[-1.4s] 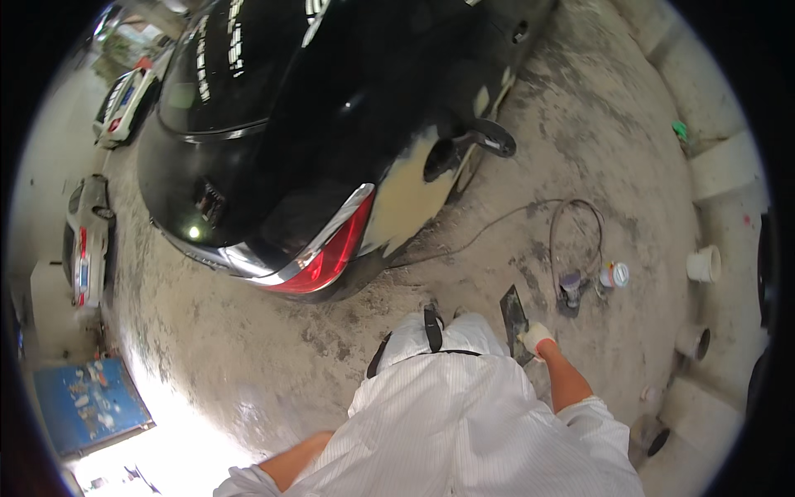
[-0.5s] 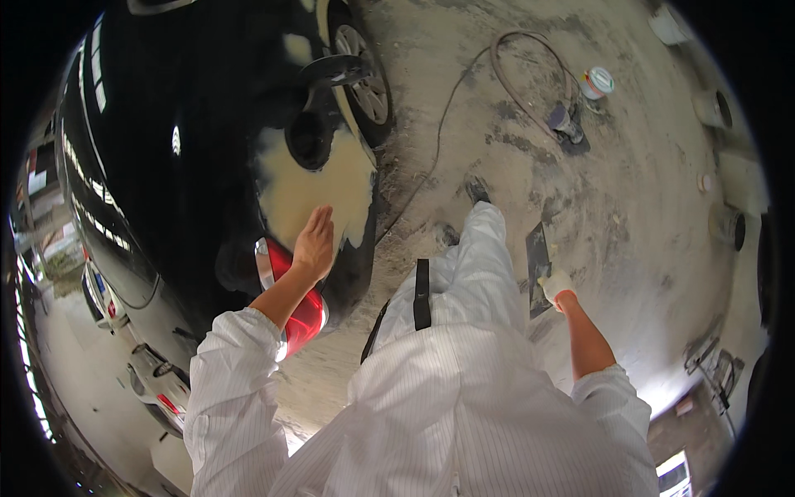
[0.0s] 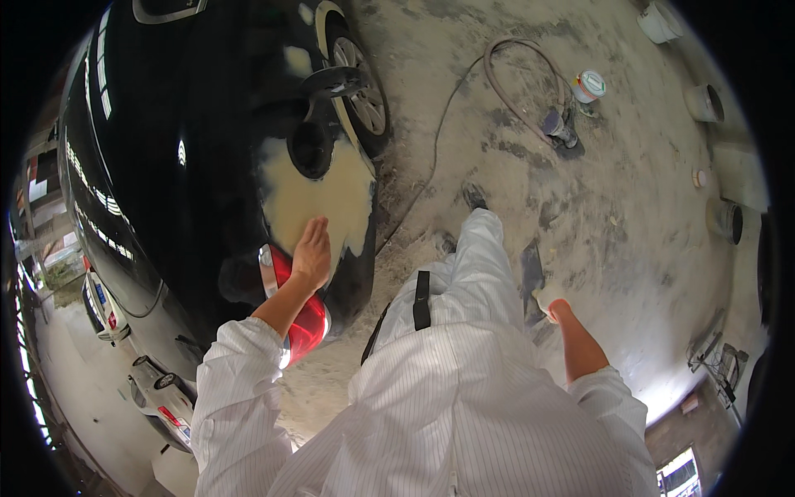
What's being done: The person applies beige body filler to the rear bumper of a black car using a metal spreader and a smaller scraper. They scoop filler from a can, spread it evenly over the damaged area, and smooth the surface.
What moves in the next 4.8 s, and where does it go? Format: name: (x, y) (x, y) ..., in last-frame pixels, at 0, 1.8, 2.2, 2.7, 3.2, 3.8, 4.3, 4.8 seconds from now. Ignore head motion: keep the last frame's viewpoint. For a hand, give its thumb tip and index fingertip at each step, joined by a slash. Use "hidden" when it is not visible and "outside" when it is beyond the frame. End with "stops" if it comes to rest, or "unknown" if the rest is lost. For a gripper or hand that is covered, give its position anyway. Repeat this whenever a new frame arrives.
long metal spreader: (533, 280) (545, 253) (534, 280) (531, 267) (541, 206) (399, 124) (311, 156) (285, 230)
small metal scraper: hidden hidden hidden hidden hidden hidden (396, 226) (377, 290)
left hand: (324, 256)/(324, 231) (290, 225)/(297, 195) (307, 192)/(290, 148) (348, 292)/(344, 270) (353, 289)/(360, 297) (386, 266)/(411, 239) (333, 268)/(341, 254) (338, 280)/(361, 262)
right hand: (532, 293)/(541, 294) (551, 275)/(560, 273) (536, 304)/(543, 298) (536, 291)/(546, 282) (557, 229)/(567, 219) (456, 146)/(435, 148) (380, 193)/(374, 169) (371, 291)/(349, 256)

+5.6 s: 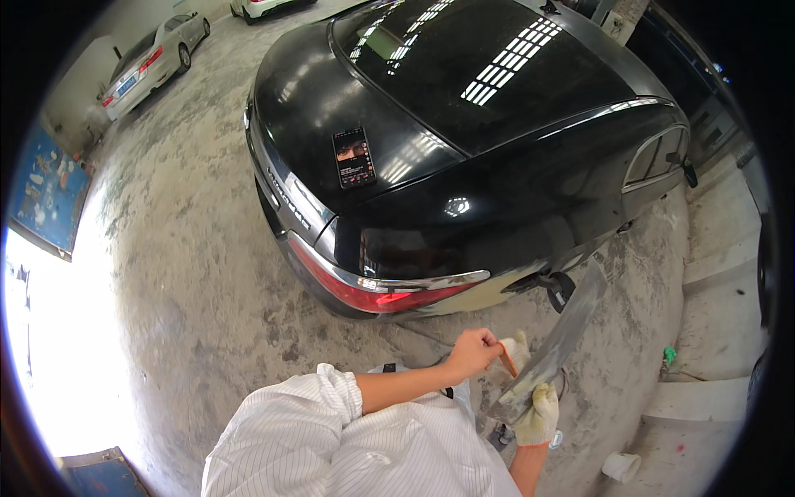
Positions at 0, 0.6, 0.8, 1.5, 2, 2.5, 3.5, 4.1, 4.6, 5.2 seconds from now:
long metal spreader: (555, 344) (531, 319) (531, 319) (569, 333) (554, 375) (574, 433) (573, 450) (579, 458) (575, 448) (577, 447)
small metal scraper: (527, 388) (508, 381) (504, 385) (529, 395) (519, 427) (540, 465) (578, 487) (609, 474) (526, 484) (528, 480)
left hand: (500, 348)/(495, 354) (504, 340)/(509, 342) (512, 347)/(518, 356) (541, 340)/(543, 341) (540, 384)/(548, 386) (559, 449)/(555, 446) (548, 465)/(518, 466) (556, 466)/(534, 464) (554, 459)/(537, 454) (557, 454)/(544, 449)
right hand: (539, 384)/(537, 373) (517, 382)/(510, 363) (516, 384)/(508, 363) (539, 394)/(535, 390) (529, 430)/(521, 427) (546, 469)/(542, 463) (597, 477)/(596, 466) (602, 476)/(603, 471) (543, 477)/(550, 475) (542, 477)/(549, 471)

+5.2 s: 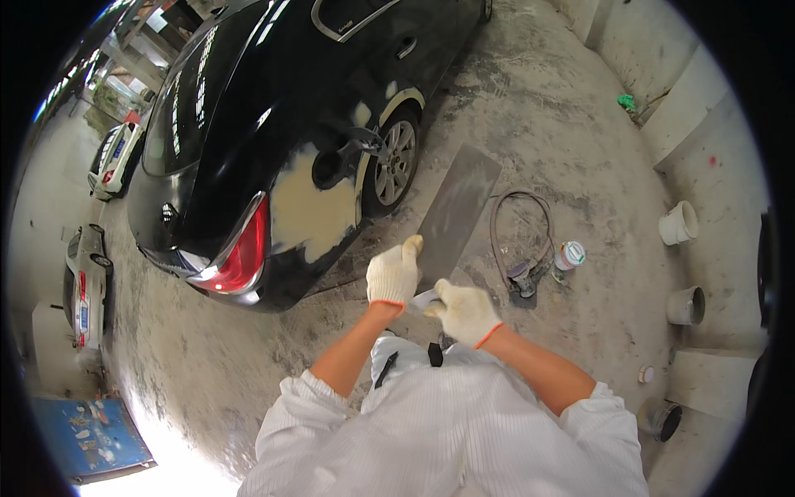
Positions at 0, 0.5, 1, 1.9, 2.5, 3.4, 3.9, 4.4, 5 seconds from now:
long metal spreader: (452, 221) (328, 160) (323, 270) (357, 307) (361, 308) (362, 299) stops
small metal scraper: (426, 299) (441, 270) (348, 198) (391, 303) (380, 193) (372, 190) (367, 192) stops
left hand: (417, 247)/(413, 255) (330, 209)/(332, 238) (336, 291)/(359, 308) (354, 314)/(355, 313) (355, 313)/(358, 308) (357, 304)/(359, 299) stops
right hand: (440, 284)/(453, 273) (434, 245)/(424, 260) (361, 207)/(357, 193) (378, 300)/(384, 305) (379, 186)/(378, 186) (368, 184)/(370, 184) stops

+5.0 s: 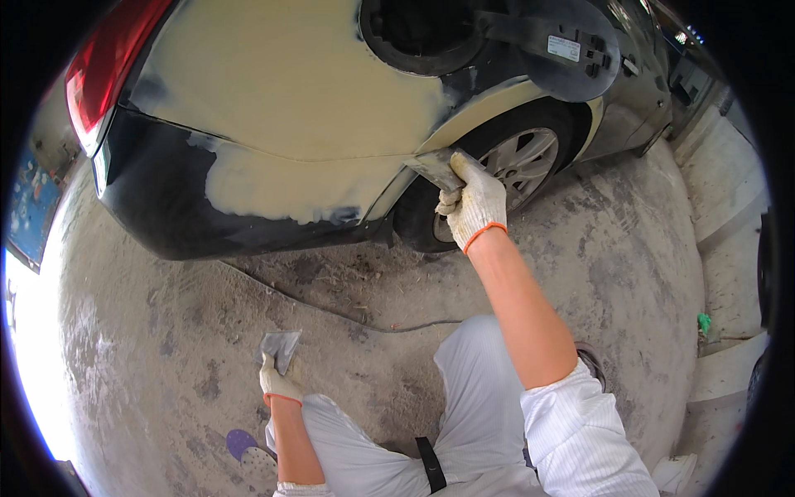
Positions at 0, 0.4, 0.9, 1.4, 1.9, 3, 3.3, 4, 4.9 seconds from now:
small metal scraper: (436, 169) (431, 169) (421, 171) (404, 173) (412, 215) (439, 197) (443, 197) (488, 188) (426, 189)
right hand: (456, 156)/(450, 163) (448, 155)/(438, 172) (434, 158)/(430, 179) (417, 161)/(412, 182) (418, 199)/(413, 204) (444, 181)/(438, 179) (449, 178)/(441, 174) (490, 176)/(483, 174) (433, 186)/(428, 176)

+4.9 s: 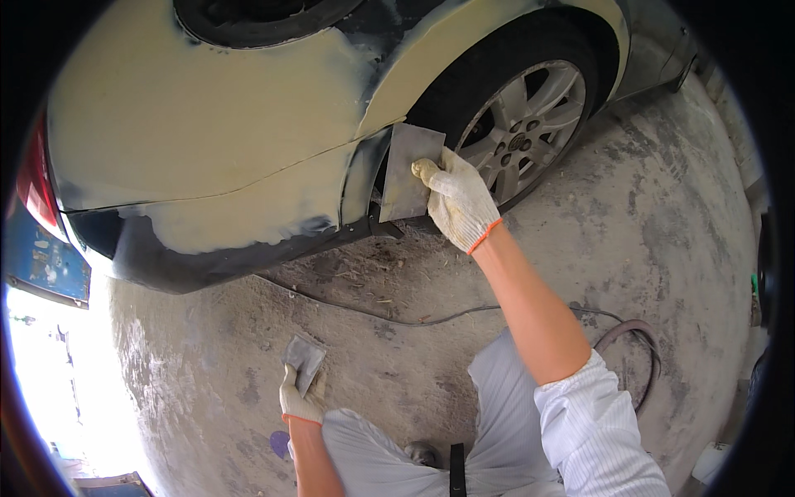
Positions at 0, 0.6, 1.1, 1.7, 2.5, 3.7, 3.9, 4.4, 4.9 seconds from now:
long metal spreader: (304, 362) (302, 364) (303, 363) (303, 364) (324, 352) (319, 350) stops
small metal scraper: (410, 171) (421, 162) (431, 149) (446, 171) (351, 318) (427, 186) (409, 185) (399, 179) (385, 184)
left hand: (287, 364)/(299, 358) (284, 368)/(297, 361) (284, 367)/(297, 361) (285, 367)/(297, 360) (302, 355)/(314, 352) (299, 351)/(310, 349) (300, 353)/(309, 347) (300, 354)/(309, 349) (293, 354)/(307, 354)
right hand: (417, 167)/(409, 154) (426, 153)/(418, 141) (433, 138)/(430, 131) (449, 163)/(444, 159) (364, 340)/(373, 334) (439, 167)/(443, 168) (428, 161)/(429, 157) (420, 153)/(423, 148) (396, 159)/(406, 163)

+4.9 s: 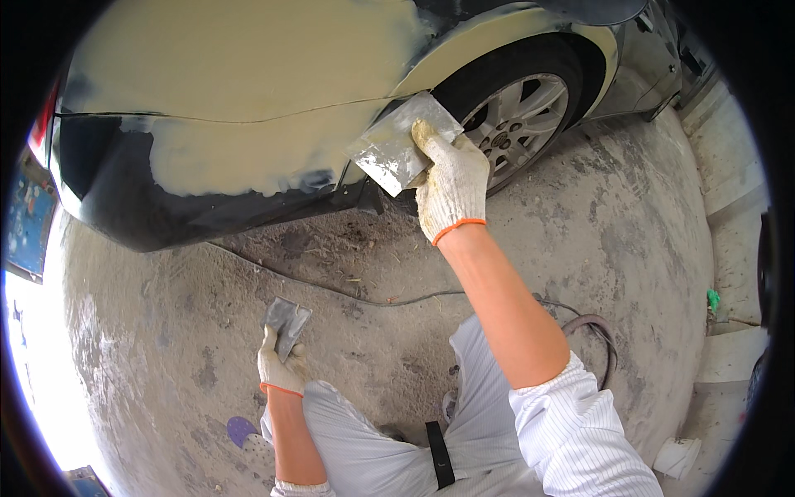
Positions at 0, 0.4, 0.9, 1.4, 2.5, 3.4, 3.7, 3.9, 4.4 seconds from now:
small metal scraper: (404, 143) (398, 142) (383, 153) (398, 160) (495, 133) (449, 142) (496, 145) (470, 159) (412, 175)
right hand: (420, 122)/(424, 128) (416, 122)/(420, 124) (401, 128)/(403, 132) (422, 134)/(414, 126) (497, 115)/(491, 112) (458, 117)/(451, 114) (500, 126)/(498, 123) (479, 143)/(477, 143) (409, 156)/(413, 153)

